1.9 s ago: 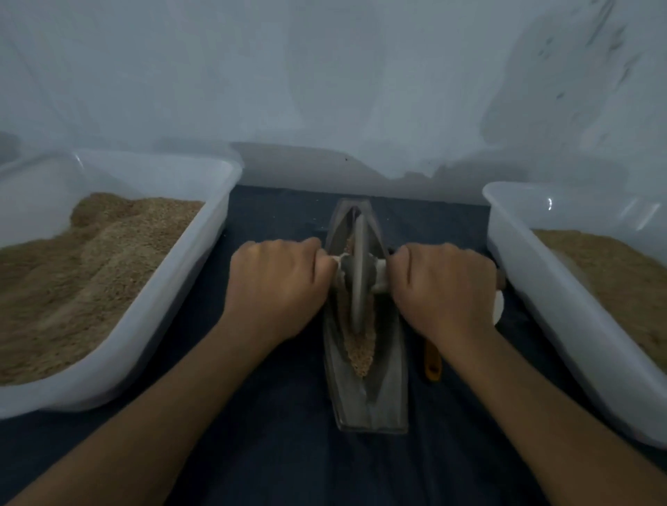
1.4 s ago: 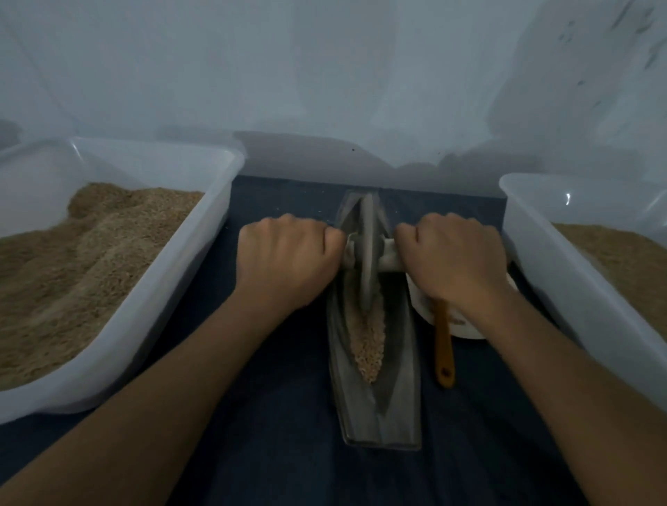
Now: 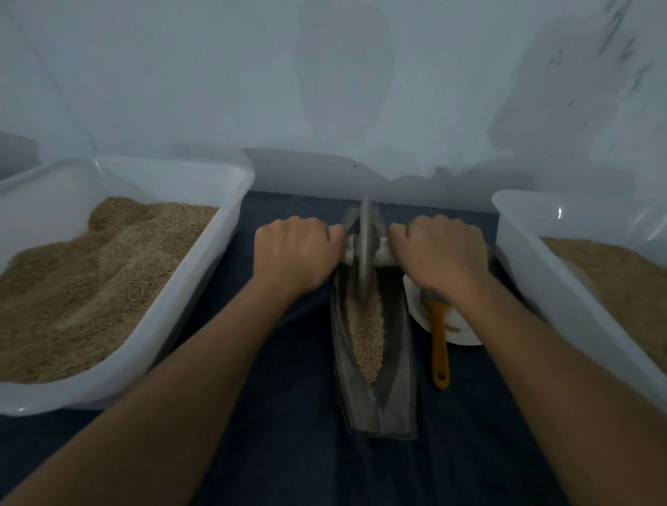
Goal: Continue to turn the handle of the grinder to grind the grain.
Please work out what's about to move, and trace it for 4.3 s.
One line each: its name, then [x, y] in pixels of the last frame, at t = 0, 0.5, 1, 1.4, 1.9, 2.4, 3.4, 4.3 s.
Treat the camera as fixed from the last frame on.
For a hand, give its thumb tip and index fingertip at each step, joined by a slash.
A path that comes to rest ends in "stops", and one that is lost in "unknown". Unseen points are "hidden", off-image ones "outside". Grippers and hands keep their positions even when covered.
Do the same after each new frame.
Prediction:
metal grinding wheel with axle handles: [365, 250] [365, 293] [372, 281] [367, 257] [372, 299] [366, 253] [374, 305] [369, 276]
left hand: [324, 229]/[316, 244] [326, 277]/[325, 264] [328, 264]/[321, 257] [340, 232]/[322, 252] [327, 289]/[316, 242] [339, 229]/[322, 226] [339, 302]/[320, 244] [343, 254]/[337, 226]
right hand: [401, 220]/[417, 253] [421, 266]/[414, 292] [419, 263]/[420, 299] [409, 233]/[418, 265] [421, 281]/[420, 288] [401, 228]/[408, 259] [416, 286]/[416, 277] [403, 251]/[407, 279]

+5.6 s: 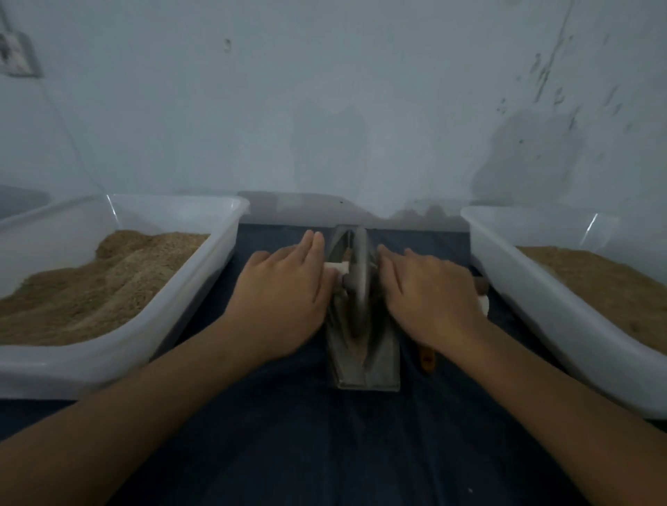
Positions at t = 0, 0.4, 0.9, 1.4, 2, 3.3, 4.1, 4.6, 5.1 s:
metal grinding wheel with axle handles: [361, 279] [352, 250] [357, 286] [356, 241] [353, 253] [362, 289] [357, 288] [351, 244] [357, 278]
left hand: [329, 264]/[316, 237] [330, 233]/[318, 245] [320, 281]/[313, 242] [335, 223]/[321, 230] [329, 238]/[324, 234] [320, 282]/[317, 246] [323, 291]/[318, 249] [336, 220]/[321, 241] [333, 278]/[325, 250]
right hand: [388, 258]/[381, 262] [379, 231]/[384, 249] [387, 267]/[381, 242] [382, 227]/[382, 242] [376, 235]/[384, 254] [388, 267]/[385, 246] [387, 270]/[388, 243] [375, 226]/[381, 248] [376, 257]/[370, 244]

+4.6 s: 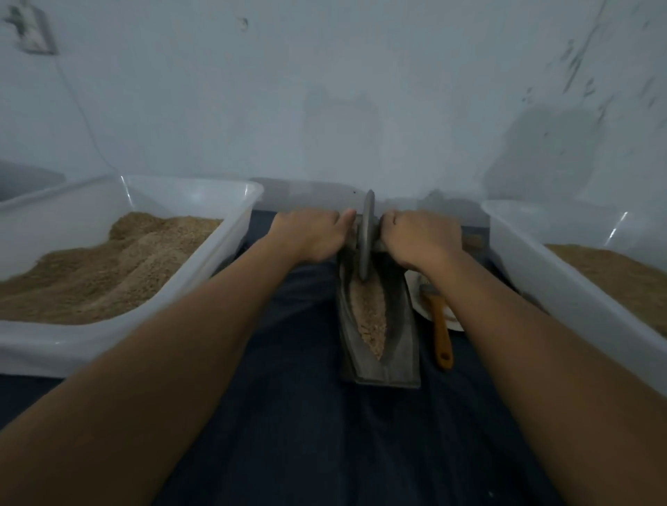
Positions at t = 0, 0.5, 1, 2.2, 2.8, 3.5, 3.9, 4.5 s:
metal grinding wheel with axle handles: [367, 235] [374, 269] [378, 268] [376, 255] [387, 282] [384, 270] [371, 237] [381, 277]
left hand: [353, 209]/[336, 230] [352, 268]/[342, 239] [350, 259]/[339, 238] [359, 249]/[350, 229] [344, 288]/[349, 247] [342, 275]/[340, 238] [348, 223]/[339, 215] [336, 286]/[337, 244]
right hand: [393, 217]/[398, 240] [396, 248]/[388, 235] [402, 247]/[394, 237] [398, 237]/[391, 239] [421, 277]/[407, 248] [411, 261]/[405, 239] [395, 217]/[396, 232] [414, 269]/[408, 239]

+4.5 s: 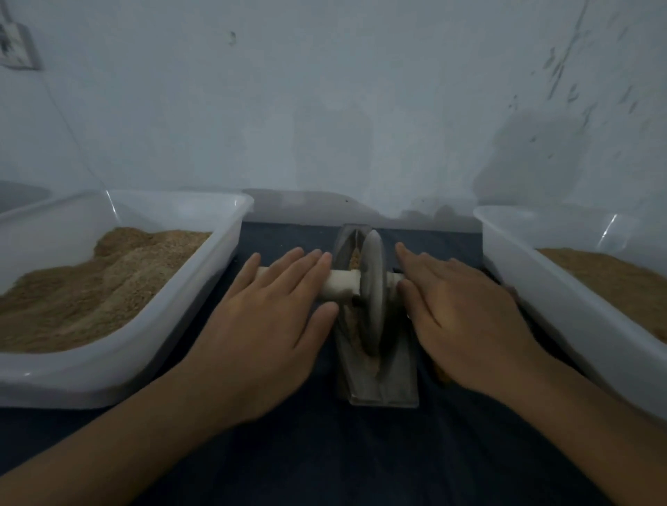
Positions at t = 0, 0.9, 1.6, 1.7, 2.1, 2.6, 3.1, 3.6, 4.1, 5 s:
metal grinding wheel with axle handles: [374, 289] [366, 274] [373, 291] [369, 278] [353, 253] [367, 267] [363, 273] [365, 268] [366, 274] [371, 286]
left hand: [328, 300]/[329, 256] [337, 276]/[325, 241] [337, 303]/[322, 270] [344, 281]/[326, 262] [326, 247]/[320, 265] [337, 257]/[326, 243] [322, 257]/[328, 262] [317, 266]/[320, 262] [333, 276]/[335, 260] [309, 290]/[309, 277]
right hand: [408, 279]/[401, 248] [392, 254]/[389, 252] [407, 286]/[400, 249] [395, 269]/[390, 247] [378, 229]/[379, 250] [385, 252]/[377, 248] [388, 254]/[377, 254] [396, 280]/[398, 261] [394, 278]/[393, 267] [415, 299]/[424, 292]

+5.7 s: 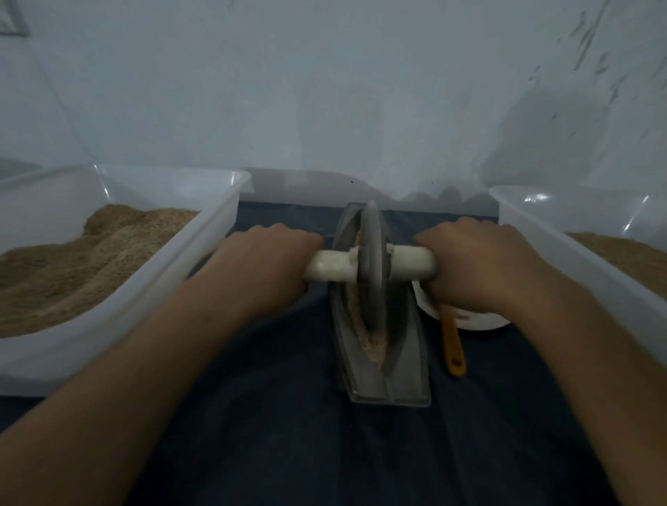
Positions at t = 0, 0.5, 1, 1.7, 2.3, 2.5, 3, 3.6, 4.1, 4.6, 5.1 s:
metal grinding wheel with axle handles: [373, 265] [375, 283] [370, 257] [372, 270] [374, 268] [373, 271] [375, 279] [371, 267] [370, 239] [366, 237] [368, 257]
left hand: [306, 272]/[316, 259] [295, 302]/[310, 293] [315, 264]/[315, 254] [310, 292]/[310, 283] [312, 289]/[314, 277] [312, 291]/[319, 279] [303, 303]/[314, 293] [319, 282]/[317, 266] [320, 245]/[315, 235] [310, 242]/[312, 227] [308, 269]/[319, 254]
right hand: [430, 275]/[430, 270] [432, 307]/[432, 299] [424, 270]/[426, 261] [431, 294]/[432, 286] [423, 296]/[432, 285] [428, 296]/[440, 289] [432, 321]/[447, 309] [427, 292]/[430, 284] [412, 253]/[416, 243] [409, 243]/[406, 227] [418, 270]/[415, 264]

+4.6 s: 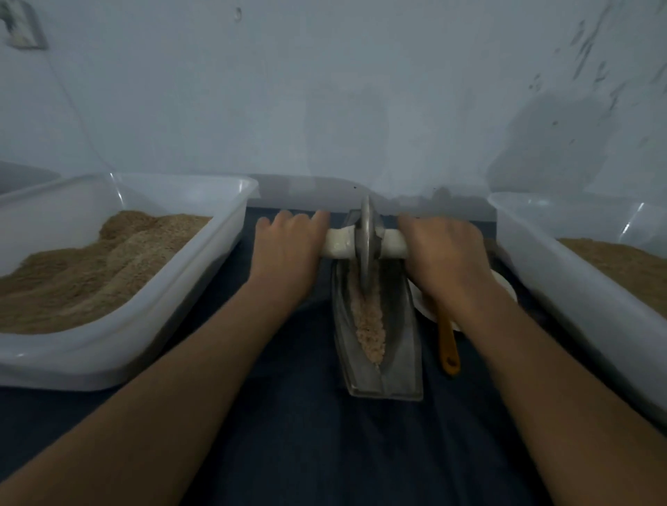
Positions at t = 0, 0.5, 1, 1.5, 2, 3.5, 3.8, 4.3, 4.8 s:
metal grinding wheel with axle handles: [367, 243] [369, 263] [374, 282] [377, 280] [368, 252] [378, 284] [370, 245] [365, 246] [373, 276]
left hand: [314, 247]/[315, 233] [311, 273]/[322, 259] [306, 312]/[317, 298] [310, 301]/[314, 280] [307, 264]/[315, 249] [304, 309]/[319, 287] [316, 249]/[315, 240] [312, 253]/[312, 241] [313, 299]/[322, 279]
right hand: [408, 249]/[406, 234] [416, 275]/[414, 269] [426, 317]/[430, 308] [434, 316]/[430, 304] [421, 260]/[412, 249] [434, 324]/[430, 311] [423, 256]/[419, 244] [423, 254]/[415, 241] [427, 312]/[426, 300]

